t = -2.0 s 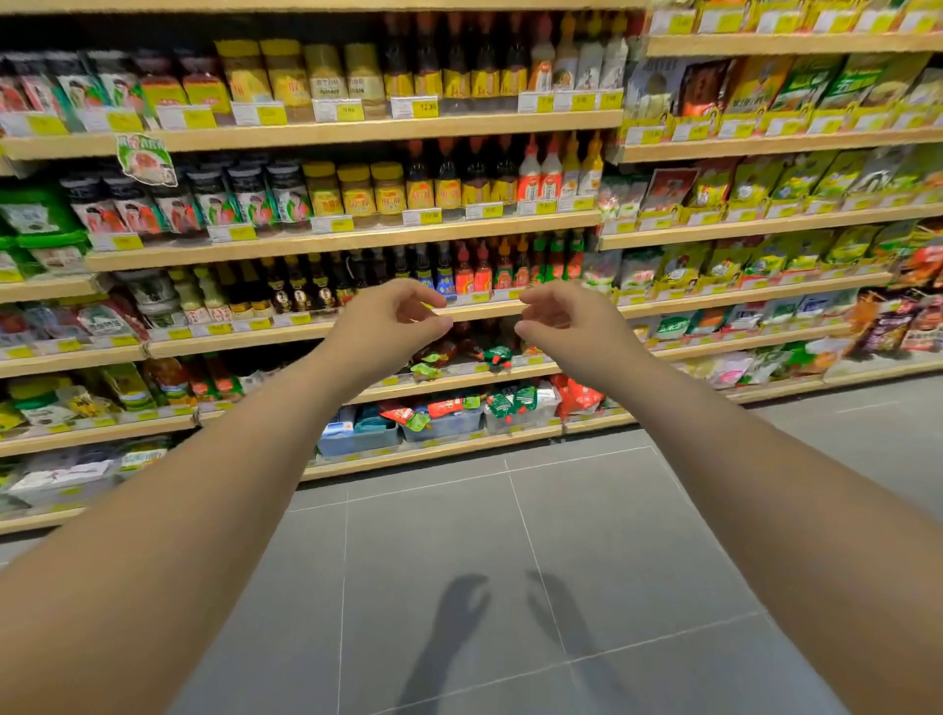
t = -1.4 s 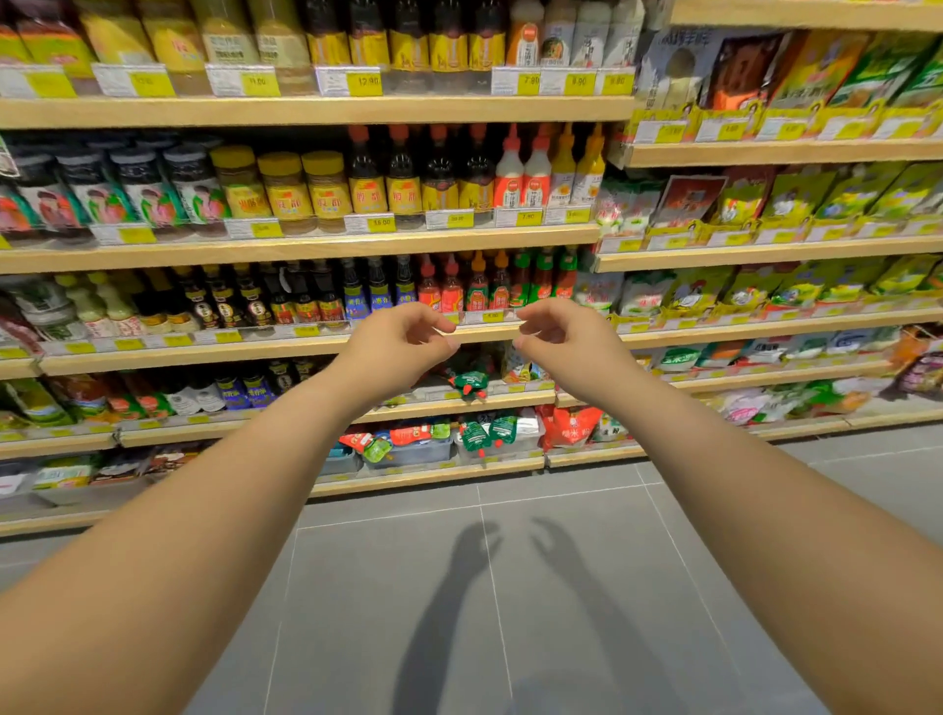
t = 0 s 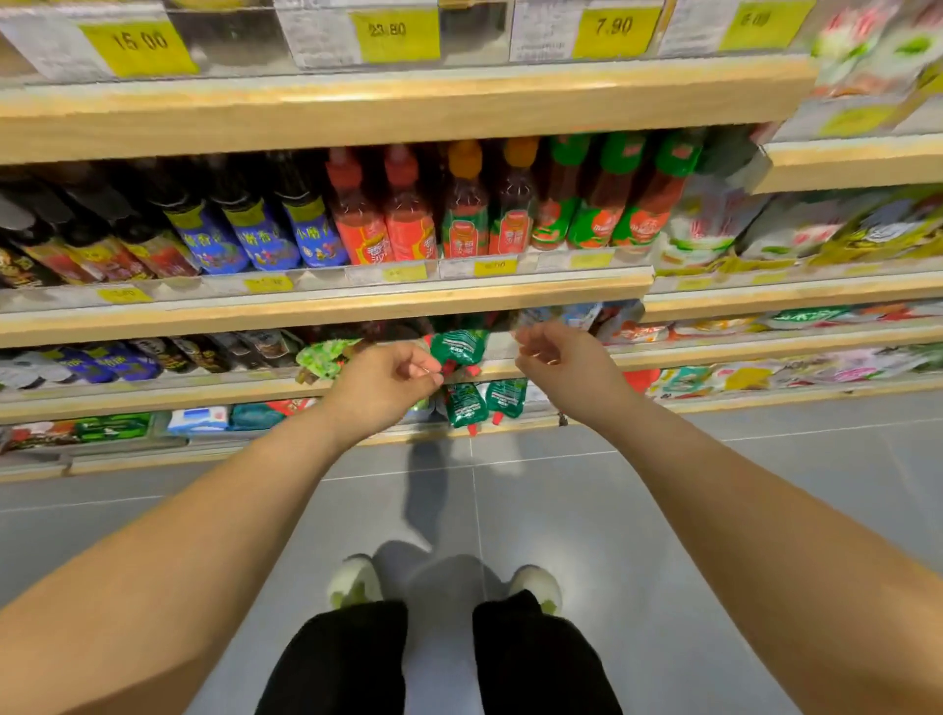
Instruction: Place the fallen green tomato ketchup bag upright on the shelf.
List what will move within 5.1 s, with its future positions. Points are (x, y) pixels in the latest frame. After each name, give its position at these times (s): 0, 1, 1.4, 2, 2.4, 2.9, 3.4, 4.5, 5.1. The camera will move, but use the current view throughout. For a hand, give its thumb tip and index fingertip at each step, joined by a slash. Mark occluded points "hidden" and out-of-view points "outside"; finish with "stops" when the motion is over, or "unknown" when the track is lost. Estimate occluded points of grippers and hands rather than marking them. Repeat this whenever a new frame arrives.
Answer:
dark green ketchup pouch with red cap: (460, 343) (461, 342) (477, 317) (481, 291) (471, 276) stops
dark green ketchup pouch with red cap: hidden (452, 366) (452, 366) (452, 366) (452, 366) (452, 366) (440, 361) (430, 300) (417, 290)
left hand: (441, 378)/(439, 374) (441, 347)/(444, 335) (466, 315)/(462, 304) (468, 308)/(457, 274) (454, 299)/(447, 256) (430, 316)/(443, 292) (436, 361)/(441, 325) (428, 310)/(408, 280) (421, 304)/(398, 263)
right hand: (518, 355)/(515, 337) (484, 352)/(478, 340) (495, 310)/(495, 314) (489, 320)/(493, 301) (479, 315)/(481, 291) (488, 335)/(470, 317) (468, 353)/(461, 344) (441, 320)/(447, 294) (425, 329)/(427, 286)

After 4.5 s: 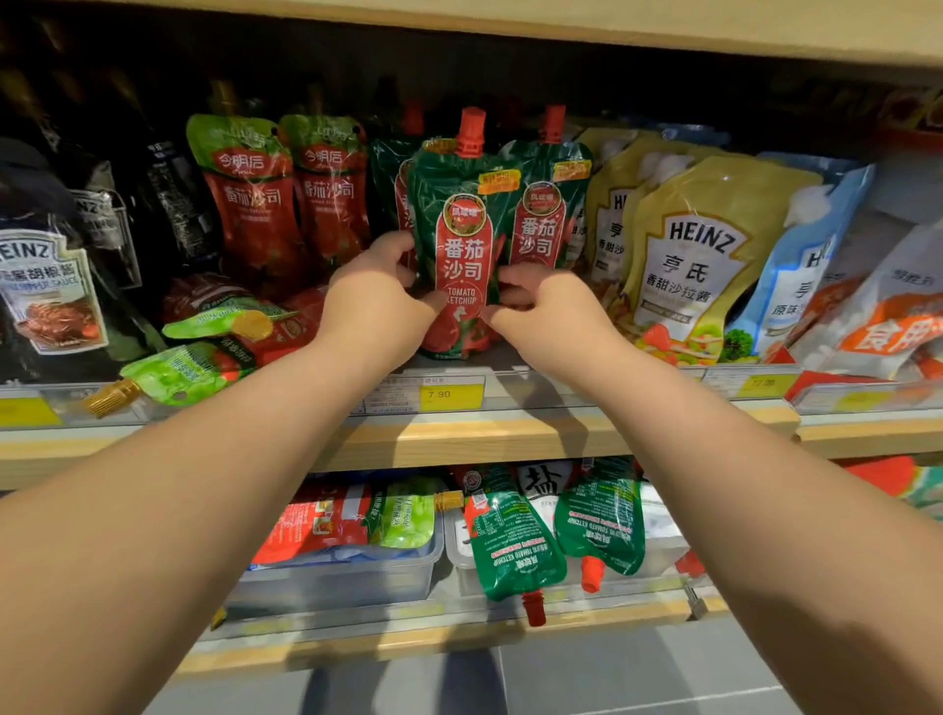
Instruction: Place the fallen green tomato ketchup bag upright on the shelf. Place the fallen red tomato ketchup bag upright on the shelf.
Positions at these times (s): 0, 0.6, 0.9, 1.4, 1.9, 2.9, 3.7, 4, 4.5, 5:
dark green ketchup pouch with red cap: (463, 248) (435, 237) (431, 227) (393, 222) stops
red ketchup pouch with light green top: (217, 308) (217, 308) (217, 308) (238, 324) (207, 280) (203, 214) (112, 204) stops
red ketchup pouch with light green top: (228, 354) (228, 354) (228, 354) (228, 354) (228, 354) (228, 354) (217, 357) (218, 348) (239, 278) (294, 247)
left hand: (452, 286)/(416, 231) (438, 281)/(400, 187) (422, 293)/(428, 209) (178, 342)/(211, 312) (159, 299)/(163, 269) (214, 280)/(149, 214) (182, 339)/(217, 296) (170, 343)/(194, 341) (213, 247)/(200, 226) (304, 280)/(265, 247)
right hand: (479, 305)/(489, 266) (443, 333)/(451, 254) (466, 303)/(462, 264) (256, 335)/(234, 271) (236, 258)/(220, 249) (256, 280)/(263, 199) (237, 371)/(218, 323) (210, 380)/(216, 361) (300, 238)/(297, 236) (340, 232)/(339, 207)

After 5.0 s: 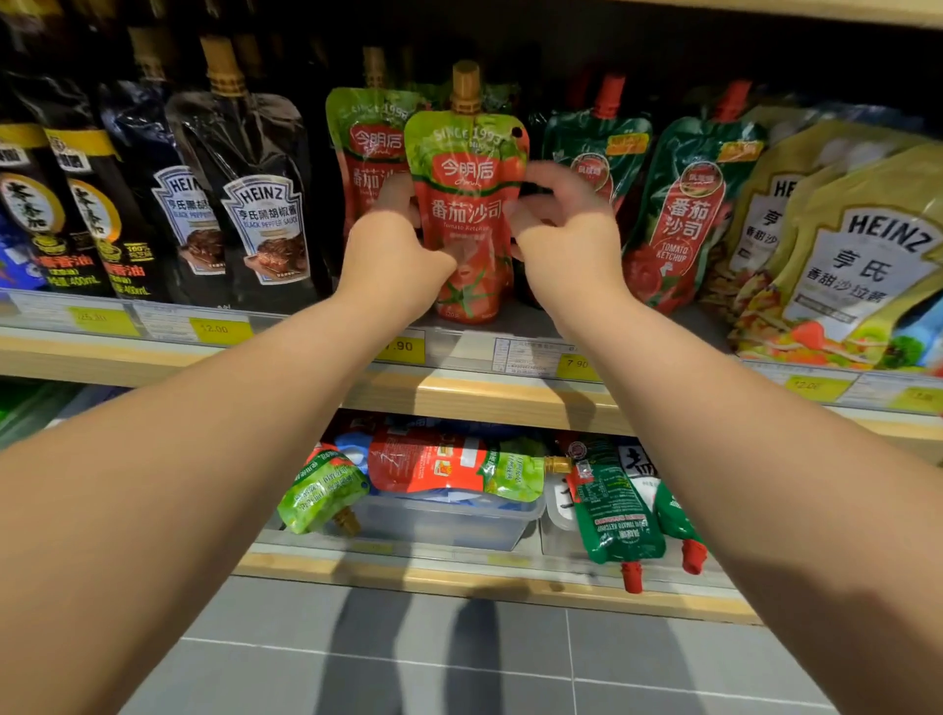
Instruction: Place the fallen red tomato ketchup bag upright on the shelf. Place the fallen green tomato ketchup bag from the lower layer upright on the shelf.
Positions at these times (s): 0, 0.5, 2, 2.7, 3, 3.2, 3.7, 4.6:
red ketchup pouch with light green top: (467, 211) (465, 207) (483, 268) stops
dark green ketchup pouch with red cap: (611, 506) (611, 506) (617, 518) (610, 494) (656, 497) (711, 488) (787, 396) (834, 248)
left hand: (465, 243)/(432, 209) (455, 274)/(431, 192) (569, 504)/(586, 476) (584, 537)/(615, 497) (618, 511)/(651, 485) (666, 477)/(695, 453) (830, 430)/(769, 327) (814, 315)/(776, 216)
right hand: (510, 200)/(509, 175) (488, 289)/(502, 221) (625, 537)/(618, 493) (652, 558)/(648, 513) (664, 543)/(671, 482) (677, 507)/(707, 475) (807, 384)/(819, 374) (758, 370)/(797, 316)

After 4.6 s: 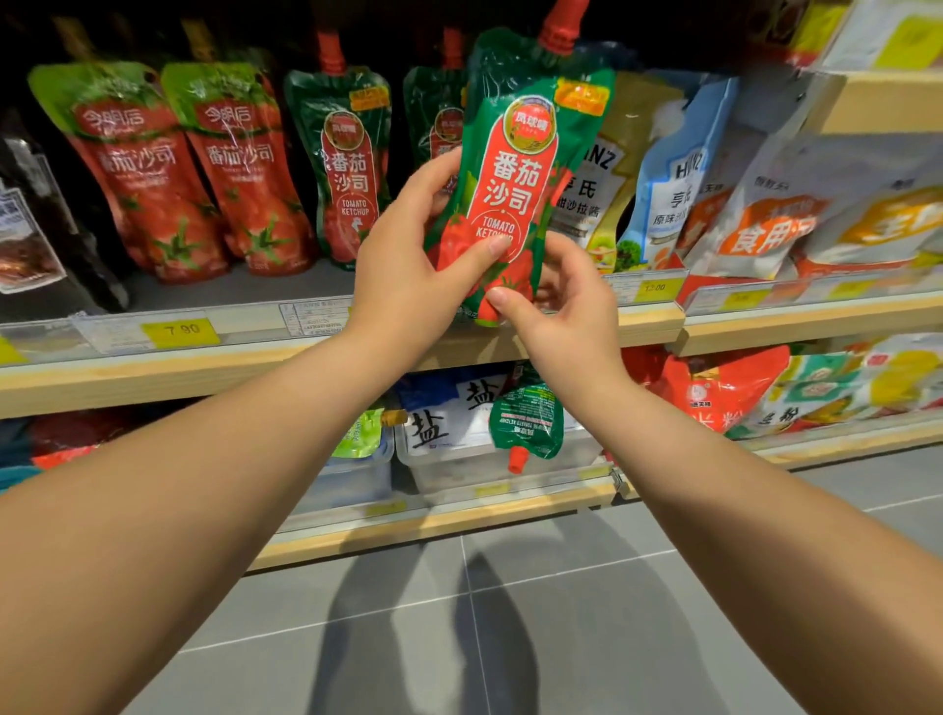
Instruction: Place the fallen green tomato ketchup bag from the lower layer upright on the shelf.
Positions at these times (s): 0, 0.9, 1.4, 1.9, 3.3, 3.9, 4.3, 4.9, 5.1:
dark green ketchup pouch with red cap: (516, 174) (486, 189) (485, 179) stops
dark green ketchup pouch with red cap: (526, 413) (526, 413) (526, 413) (535, 413) (410, 473) (348, 406) (304, 243) (358, 191) (356, 189)
left hand: (505, 234)/(464, 151) (475, 259)/(430, 171) (485, 314)/(480, 271) (483, 440)/(511, 384) (411, 405)/(427, 390) (359, 421)/(354, 375) (312, 287)/(308, 272) (341, 236)/(322, 243) (349, 236)/(325, 232)
right hand: (492, 288)/(520, 237) (499, 246)/(520, 217) (535, 301)/(531, 272) (565, 446)/(549, 391) (429, 453)/(477, 401) (368, 469)/(405, 409) (368, 310)/(390, 244) (374, 250)/(405, 210) (372, 253)/(409, 226)

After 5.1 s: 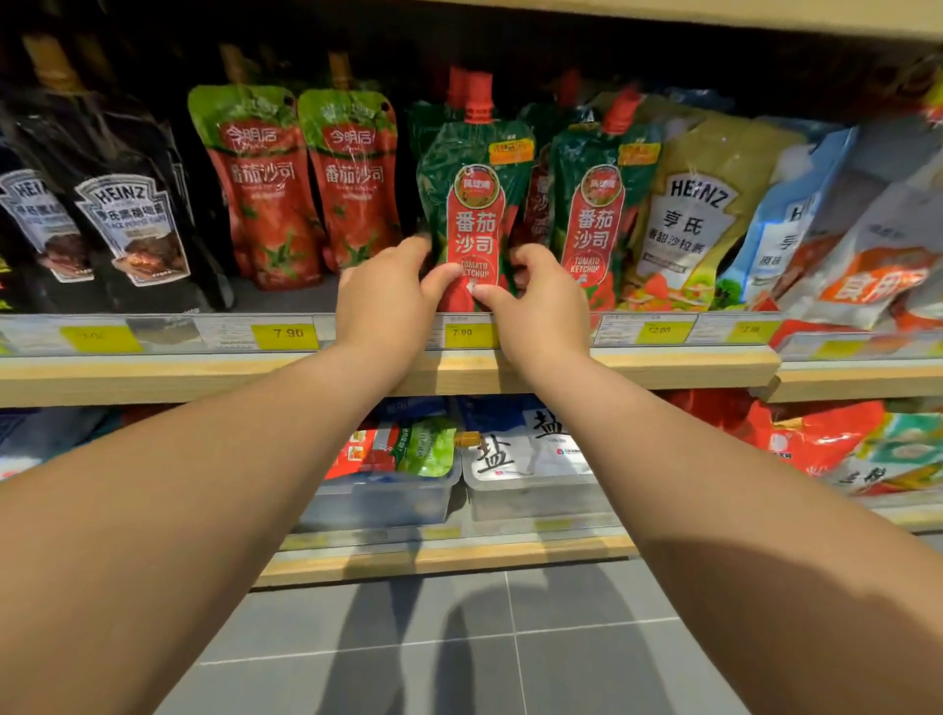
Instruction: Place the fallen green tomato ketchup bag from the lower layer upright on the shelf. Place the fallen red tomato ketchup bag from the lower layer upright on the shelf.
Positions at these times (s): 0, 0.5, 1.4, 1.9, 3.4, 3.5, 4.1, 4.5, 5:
dark green ketchup pouch with red cap: (476, 211) (486, 210) (515, 231) stops
red ketchup pouch with light green top: (392, 450) (392, 450) (374, 451) (391, 451) (308, 253) (303, 229) (359, 213) (376, 207) (380, 252)
left hand: (457, 256)/(428, 251) (466, 265)/(436, 232) (344, 482)/(344, 410) (362, 474)/(365, 423) (305, 298)/(266, 279) (299, 267)/(264, 238) (344, 252)/(325, 239) (349, 249)/(323, 219) (225, 453)/(239, 419)
right hand: (475, 274)/(509, 250) (488, 276)/(515, 260) (439, 471)/(414, 410) (438, 466)/(435, 437) (393, 305)/(386, 260) (384, 282)/(384, 239) (385, 280)/(414, 255) (394, 275)/(426, 258) (316, 455)/(309, 417)

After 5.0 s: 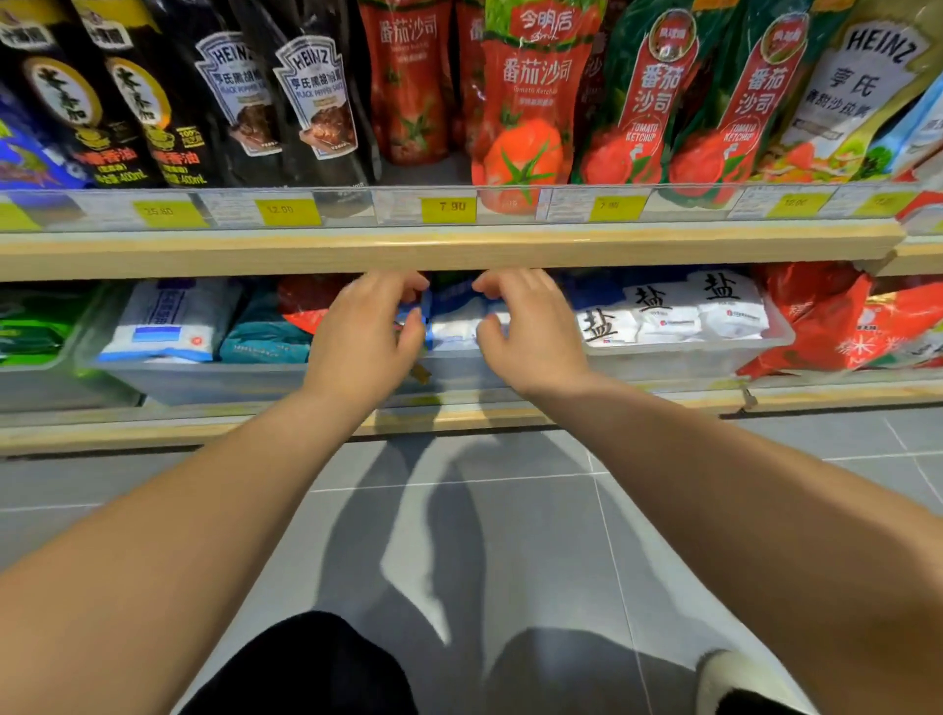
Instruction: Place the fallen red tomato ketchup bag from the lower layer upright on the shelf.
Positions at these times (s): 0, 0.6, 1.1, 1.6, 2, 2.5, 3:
red ketchup pouch with light green top: (309, 307) (362, 321) (403, 317) (443, 261) (452, 179) (430, 102) (422, 67)
left hand: (413, 314)/(419, 285) (341, 382)/(326, 303) (371, 337)/(368, 299) (458, 310)/(448, 283) (483, 228)/(450, 182) (413, 130)/(392, 103) (416, 113)/(380, 85)
right hand: (490, 316)/(478, 284) (384, 375)/(379, 323) (438, 329)/(416, 309) (443, 356)/(484, 288) (471, 260)/(483, 207) (457, 151)/(454, 123) (450, 146)/(467, 125)

